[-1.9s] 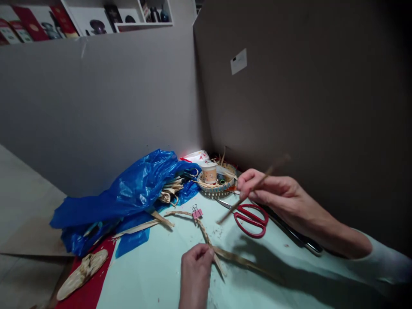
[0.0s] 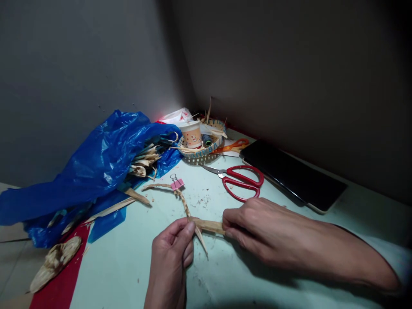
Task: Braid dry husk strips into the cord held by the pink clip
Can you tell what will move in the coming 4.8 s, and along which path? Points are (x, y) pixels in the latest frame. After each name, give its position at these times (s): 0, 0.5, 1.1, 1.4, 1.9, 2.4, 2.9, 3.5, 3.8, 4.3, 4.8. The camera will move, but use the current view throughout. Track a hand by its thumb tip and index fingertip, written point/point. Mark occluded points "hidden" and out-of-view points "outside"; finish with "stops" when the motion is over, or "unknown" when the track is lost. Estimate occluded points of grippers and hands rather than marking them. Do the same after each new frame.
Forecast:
braided husk cord: (185, 206) (187, 207) (186, 206) (187, 206) (185, 208) (186, 209) (186, 210) (181, 215) stops
long dry husk strip: (216, 227) (217, 226) (216, 226) (211, 225) (205, 225) (203, 237) outside outside outside outside outside
left hand: (198, 220)/(198, 226) (199, 221)/(198, 224) (199, 221)/(199, 224) (200, 221)/(199, 220) (200, 223)/(199, 222) (199, 225)/(200, 238) (196, 227)/(205, 231) (196, 232)/(198, 234) (195, 234)/(196, 239) (192, 239)/(194, 248) (194, 255)/(201, 242)
right hand: (230, 230)/(241, 245) (236, 228)/(244, 241) (236, 228)/(242, 240) (230, 240)/(236, 250) (210, 228)/(217, 239) (203, 235)/(209, 250) (202, 253)/(199, 255) (191, 238)/(200, 243) (199, 237)/(205, 250) (192, 232)/(195, 249) (199, 236)/(208, 251)

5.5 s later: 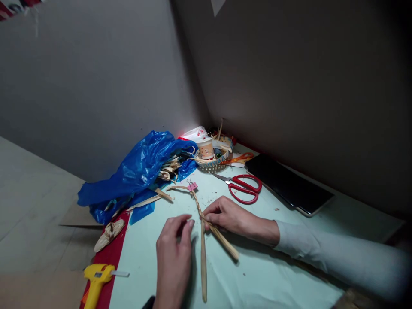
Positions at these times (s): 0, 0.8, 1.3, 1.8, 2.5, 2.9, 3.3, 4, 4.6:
long dry husk strip: hidden hidden (291, 267) (253, 269) (208, 272) (211, 269) (218, 268) (210, 268) (201, 268)
left hand: (195, 222)/(197, 221) (205, 218)/(210, 223) (202, 222)/(206, 232) (204, 221)/(209, 224) (206, 222)/(209, 221) (205, 223)/(210, 224) (201, 224)/(205, 229) (205, 239)/(213, 237) (209, 218)/(210, 222)
right hand: (208, 220)/(208, 231) (211, 222)/(210, 222) (210, 225)/(212, 233) (213, 241)/(212, 246) (200, 222)/(203, 229) (204, 221)/(208, 233) (205, 222)/(207, 231) (207, 224)/(223, 227) (204, 221)/(210, 233)

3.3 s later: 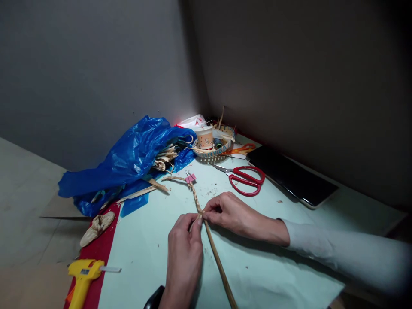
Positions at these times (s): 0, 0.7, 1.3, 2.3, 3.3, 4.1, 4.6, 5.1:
long dry husk strip: (219, 262) (211, 263) (202, 264) hidden hidden hidden hidden hidden
left hand: (200, 217)/(204, 222) (204, 233)/(213, 230) (210, 210)/(210, 215) (212, 216)/(213, 229) (208, 219)/(209, 214) (207, 221)/(198, 218) (206, 223)/(205, 225) (204, 222)/(200, 227)
right hand: (204, 215)/(207, 223) (208, 217)/(226, 220) (205, 214)/(211, 226) (218, 241)/(213, 244) (205, 224)/(210, 231) (205, 220)/(205, 229) (205, 220)/(208, 229) (211, 221)/(216, 228)

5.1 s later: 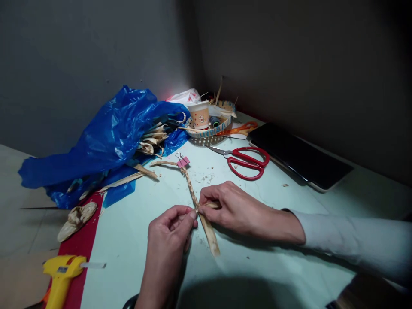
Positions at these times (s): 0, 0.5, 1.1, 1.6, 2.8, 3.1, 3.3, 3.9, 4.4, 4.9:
long dry husk strip: hidden hidden (264, 260) (245, 259) (299, 256) (273, 262) (271, 265) (273, 266) (279, 256) (240, 231)
left hand: (199, 211)/(195, 217) (200, 225)/(209, 216) (199, 207)/(203, 207) (203, 210)/(208, 222) (199, 213)/(206, 223) (198, 216)/(208, 216) (195, 217)/(203, 222) (201, 226)/(203, 214) (193, 213)/(194, 209) (210, 210)/(210, 218)
right hand: (207, 210)/(213, 217) (204, 206)/(209, 221) (199, 207)/(204, 214) (208, 209)/(215, 218) (200, 216)/(209, 234) (201, 215)/(207, 230) (204, 216)/(205, 230) (210, 215)/(226, 223) (200, 214)/(206, 232) (210, 211)/(215, 228)

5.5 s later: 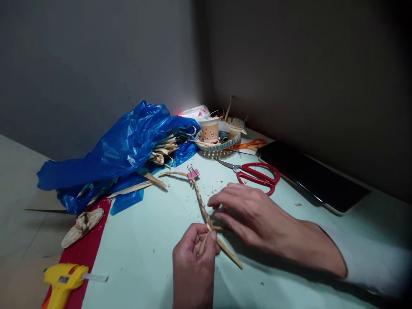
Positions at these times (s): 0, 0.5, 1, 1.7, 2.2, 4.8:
braided husk cord: (202, 206) (201, 204) (201, 201) (200, 198) (201, 203) (206, 204)
long dry husk strip: (220, 228) hidden hidden hidden (272, 239) (236, 233)
red-handled scissors: (248, 173) (248, 173) (248, 173) (248, 173) (248, 173) (272, 213)
left hand: (218, 229)/(215, 238) (218, 232)/(214, 234) (223, 232)/(214, 235) (223, 231)/(216, 235) (220, 229)/(213, 237) (215, 235)/(220, 224)
right hand: (219, 217)/(211, 217) (214, 234)/(208, 234) (212, 234)/(213, 236) (209, 222)/(211, 228) (235, 177)/(232, 177) (278, 242)/(268, 249)

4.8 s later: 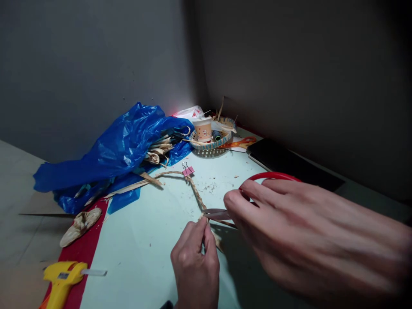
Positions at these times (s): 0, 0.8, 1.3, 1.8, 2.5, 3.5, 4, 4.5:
braided husk cord: (199, 199) (199, 199) (198, 199) (198, 201) (195, 198) (198, 201) (200, 211) (204, 205)
long dry husk strip: (227, 225) (229, 226) (231, 228) (262, 247) (277, 252) hidden hidden (223, 225)
red-handled scissors: (248, 199) (244, 211) (244, 212) (248, 190) (231, 170) stops
left hand: (207, 227)/(212, 218) (205, 226)/(212, 222) (205, 227)/(212, 221) (208, 223)/(211, 222) (204, 219)/(207, 220) (211, 217)/(209, 241) (206, 222)/(203, 239) (210, 218)/(210, 225)
right hand: (255, 225)/(248, 233) (271, 233)/(260, 239) (246, 212)/(243, 220) (248, 191)/(250, 193) (202, 229)/(206, 227) (210, 220)/(213, 230) (185, 192)/(191, 198) (156, 181)/(152, 179)

